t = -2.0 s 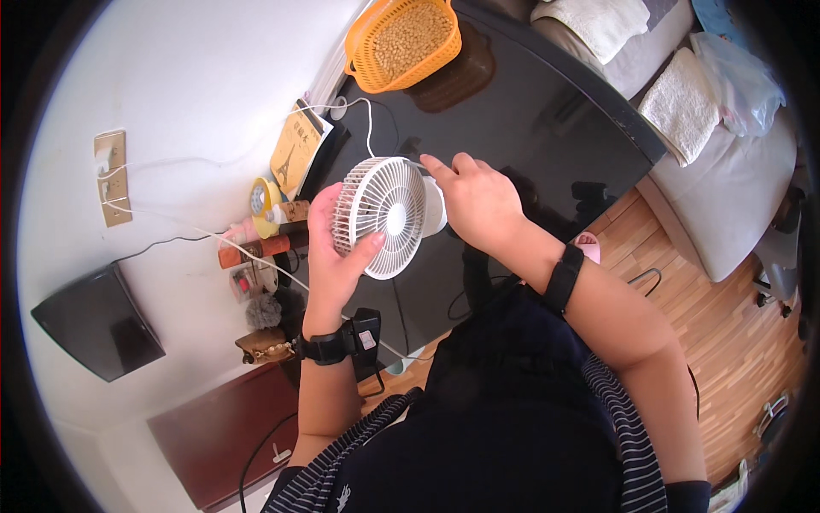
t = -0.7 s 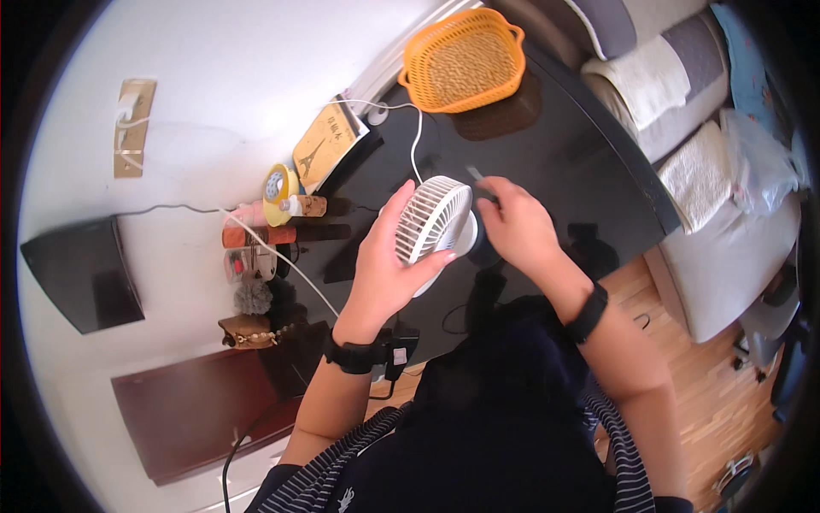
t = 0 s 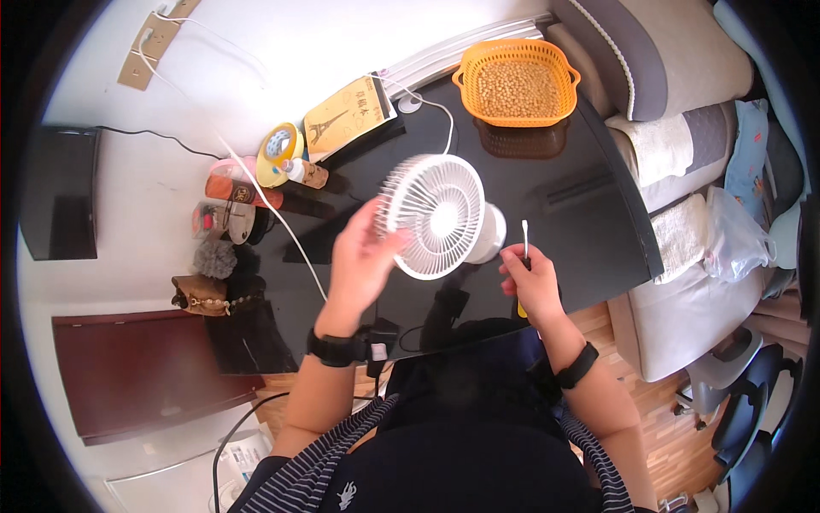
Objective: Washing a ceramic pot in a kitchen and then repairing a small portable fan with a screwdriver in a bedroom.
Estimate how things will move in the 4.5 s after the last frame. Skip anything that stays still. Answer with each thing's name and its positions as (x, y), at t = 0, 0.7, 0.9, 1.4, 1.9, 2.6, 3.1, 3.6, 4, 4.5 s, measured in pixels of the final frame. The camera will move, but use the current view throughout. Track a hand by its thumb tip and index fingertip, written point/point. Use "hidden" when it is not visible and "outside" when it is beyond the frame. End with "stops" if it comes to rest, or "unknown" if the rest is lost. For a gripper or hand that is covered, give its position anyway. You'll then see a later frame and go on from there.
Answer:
small white portable fan: (438, 218) (437, 228) (426, 225) (433, 212) (454, 211) (485, 223) (486, 231) (519, 247) (537, 257) (572, 260)
yellow-handled screwdriver: (525, 267) (564, 282) (552, 299) (589, 280) (582, 278) (552, 284) (541, 278) (539, 261) (575, 290) (585, 332)
left hand: (406, 231)/(392, 197) (351, 249)/(374, 214) (338, 233)/(371, 207) (318, 242)/(373, 194) unknown
right hand: (505, 253)/(503, 255) (510, 287)/(567, 222) (498, 305)/(571, 236) (529, 280)/(583, 211) (539, 275)/(561, 232) (534, 268)/(531, 250) (526, 263)/(523, 247) (524, 268)/(548, 250) (552, 301)/(580, 237) (606, 292)/(604, 258)

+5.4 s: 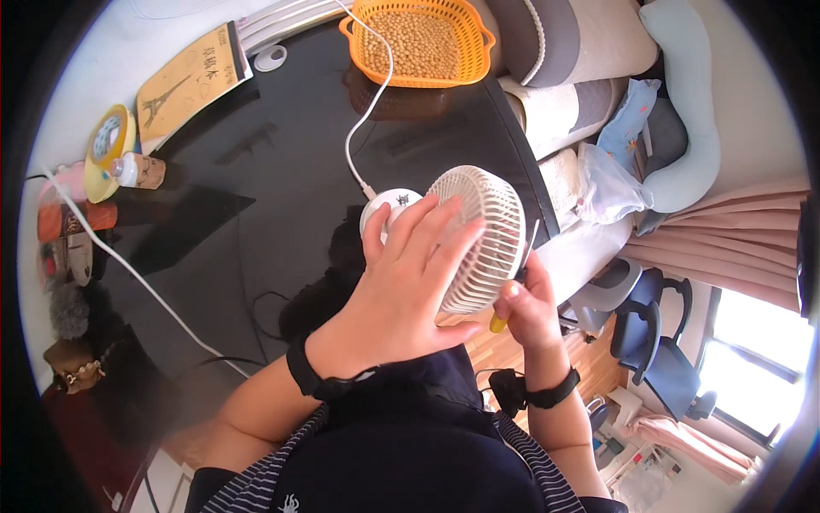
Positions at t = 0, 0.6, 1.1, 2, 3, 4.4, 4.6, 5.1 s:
small white portable fan: (471, 239) (436, 226) (436, 226) (430, 212) (421, 221) stops
yellow-handled screwdriver: (516, 282) (439, 246) (432, 240) (512, 311) hidden (415, 344) (412, 352) hidden
metal fork: hidden hidden hidden hidden (140, 426) outside (636, 397) (543, 288)
left hand: (467, 316)/(478, 223) (440, 274)/(451, 208) (444, 270)/(470, 205) (437, 278)/(477, 219) (166, 381)/(164, 381) (396, 412)/(401, 381) (483, 348)/(487, 325) (432, 267)/(445, 202)
right hand: (505, 287)/(497, 234) (466, 271)/(447, 253) (475, 265)/(449, 255) (488, 262)/(463, 252) (429, 317)/(419, 308) (457, 399)/(447, 364) (563, 301)/(547, 304) (456, 250)/(437, 251)

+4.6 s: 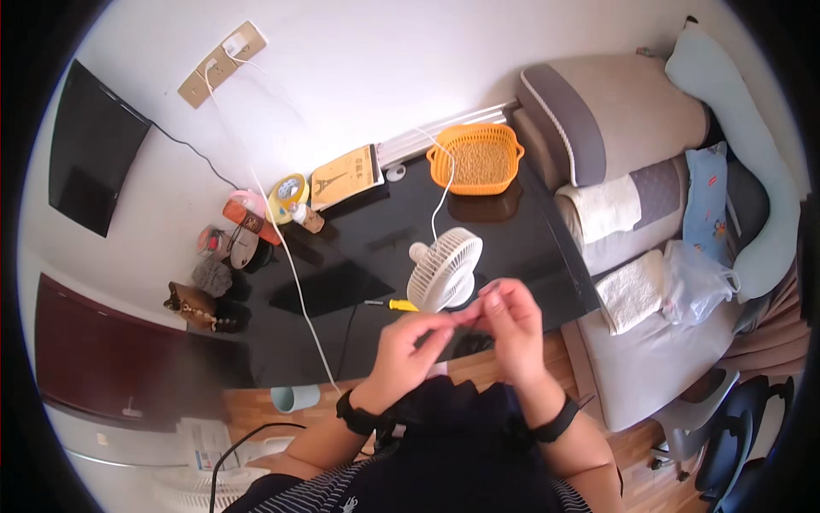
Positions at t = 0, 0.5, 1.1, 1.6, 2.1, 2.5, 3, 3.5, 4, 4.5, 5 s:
metal fork: (466, 307) (462, 271) (464, 271) (471, 264) (466, 262) (463, 265) (469, 266) (480, 265) (492, 264) (492, 264) (482, 259)
left hand: (447, 335)/(451, 316) (434, 283)/(442, 243) (435, 282)/(442, 246) (439, 285)/(448, 247) (440, 289)/(449, 250) (439, 289)/(450, 251) (442, 291)/(453, 252) (446, 291)/(455, 255) (442, 289)/(449, 250) (443, 282)/(445, 251) (439, 279)/(444, 250)
right hand: (492, 293)/(478, 293) (453, 277)/(446, 280) (452, 277)/(445, 279) (462, 276)/(456, 278) (458, 278)/(454, 283) (456, 281)/(450, 285) (454, 285)/(449, 294) (465, 287)/(466, 279) (476, 275)/(476, 274) (467, 269)/(468, 269) (473, 274)/(471, 273)

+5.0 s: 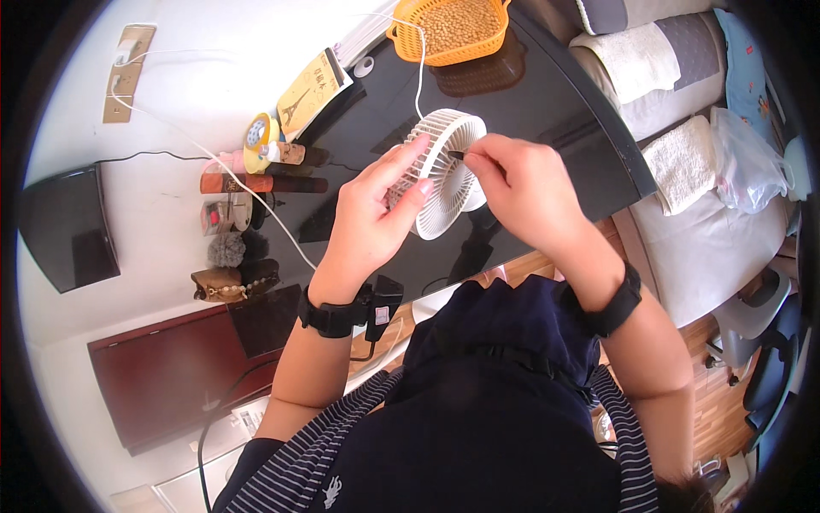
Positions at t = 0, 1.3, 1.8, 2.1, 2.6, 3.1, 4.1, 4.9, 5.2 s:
small white portable fan: (439, 171) (445, 158) (450, 154) (450, 148) (445, 146) (426, 162) (427, 170) (445, 163) (443, 163)
yellow-handled screwdriver: hidden hidden hidden hidden hidden hidden (430, 257) (459, 188) (453, 184)
metal fork: (464, 156) (441, 178) (443, 179) (446, 174) (445, 177) (542, 182) (523, 172) stops
left hand: (427, 187)/(424, 143) (444, 188)/(415, 126) (451, 188)/(419, 127) (453, 189)/(422, 127) (455, 190)/(420, 127) (438, 211)/(407, 119) (478, 317)/(482, 311) (447, 196)/(434, 115) (442, 199)/(440, 119)
right hand: (474, 169)/(473, 167) (452, 185)/(442, 187) (455, 182)/(454, 193) (462, 178)/(462, 181) (447, 188)/(446, 198) (528, 155)/(518, 153) (482, 325)/(431, 262) (465, 194)/(450, 198) (461, 192)/(442, 191)

